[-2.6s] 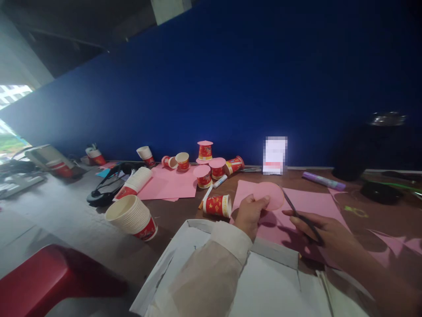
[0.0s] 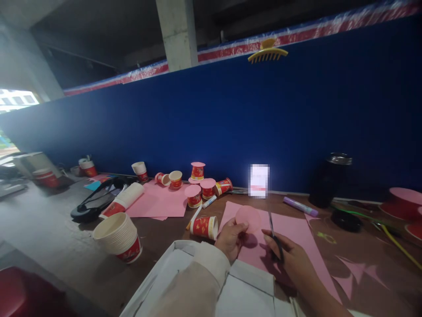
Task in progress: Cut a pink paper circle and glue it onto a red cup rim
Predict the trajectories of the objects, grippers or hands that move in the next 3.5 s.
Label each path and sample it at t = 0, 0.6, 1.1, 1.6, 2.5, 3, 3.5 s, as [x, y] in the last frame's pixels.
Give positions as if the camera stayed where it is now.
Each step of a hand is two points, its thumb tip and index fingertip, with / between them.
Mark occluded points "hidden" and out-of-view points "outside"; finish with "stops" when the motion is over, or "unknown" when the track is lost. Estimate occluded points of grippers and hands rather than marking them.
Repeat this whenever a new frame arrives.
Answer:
pink paper circle: [248, 219] [248, 217] [253, 199] [261, 203] [265, 207] stops
left hand: [250, 222]/[246, 220] [249, 218]/[245, 218] [251, 201]/[247, 207] [261, 206]/[257, 208] [265, 210]/[261, 213] [265, 210]/[260, 214] [264, 211]/[258, 216]
right hand: [264, 234]/[263, 231] [265, 235]/[262, 229] [267, 238]/[263, 231] [265, 238]/[262, 234] [266, 239]/[263, 235] [265, 238]/[264, 237] [265, 240]/[263, 240]

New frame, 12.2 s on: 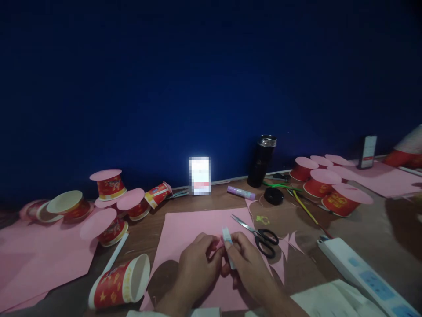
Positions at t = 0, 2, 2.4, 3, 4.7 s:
pink paper circle: [218, 248] [223, 246] [224, 248] [221, 245] [216, 235]
left hand: [217, 246]/[220, 249] [219, 254]/[223, 245] [219, 256]/[223, 247] [218, 244]/[222, 242] [217, 238]/[218, 227]

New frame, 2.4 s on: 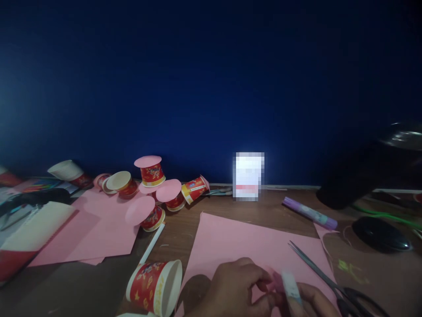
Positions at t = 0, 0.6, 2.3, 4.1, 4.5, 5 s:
pink paper circle: [273, 284] [270, 280] [268, 271] [252, 278] stops
white glue stick: hidden [297, 307] [291, 303] hidden hidden outside
small white glue cap: hidden [291, 274] [291, 267] [235, 235] [230, 236] [222, 238]
left hand: [271, 306]/[277, 290] [272, 288]/[275, 282] [276, 287]/[275, 264] [232, 243]/[226, 240] [231, 248]/[224, 232] [247, 282]/[248, 280]

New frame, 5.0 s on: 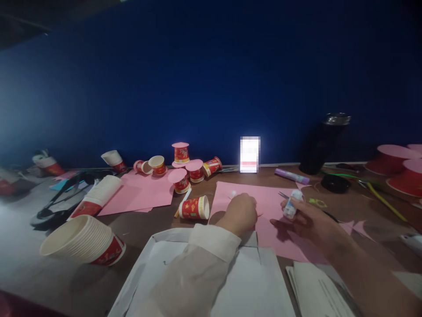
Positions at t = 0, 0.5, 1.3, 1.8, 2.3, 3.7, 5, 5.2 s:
white glue stick: [293, 204] [288, 206] [287, 204] [275, 206] hidden [278, 206] [280, 202] [281, 202]
left hand: [252, 211]/[253, 213] [253, 225]/[254, 213] [259, 207]/[261, 209] [258, 204]/[259, 206] [259, 204]/[259, 206] [258, 204]/[259, 206] [258, 204]/[265, 200] [258, 204]/[265, 197]
right hand: [289, 198]/[287, 204] [284, 200]/[280, 204] [278, 203]/[277, 206] [268, 210]/[268, 211] unknown

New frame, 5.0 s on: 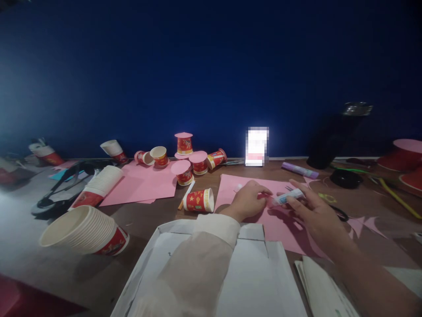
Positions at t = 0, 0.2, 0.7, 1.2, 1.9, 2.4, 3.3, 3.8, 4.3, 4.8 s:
white glue stick: [289, 196] [290, 196] [299, 195] [306, 192] [303, 195] [302, 195] [288, 191] [286, 192] [286, 193] [291, 197]
small white glue cap: [239, 187] [239, 187] [239, 187] [239, 187] [239, 187] [259, 180] [270, 185] stops
left hand: [265, 197]/[272, 193] [266, 197]/[273, 191] [267, 199]/[274, 191] [236, 168]/[240, 163] [239, 188]/[234, 187] [263, 183]/[260, 179] [278, 189]/[272, 183] [278, 190]/[274, 184] [280, 189]/[275, 184] [279, 189]/[271, 185]
right hand: [286, 194]/[289, 181] [288, 193]/[291, 180] [297, 197]/[288, 186] [305, 193]/[298, 183] [305, 190]/[295, 184] [304, 188]/[296, 183] [293, 195]/[295, 188] [290, 197]/[290, 191] [289, 196]/[289, 193] [287, 196]/[287, 193]

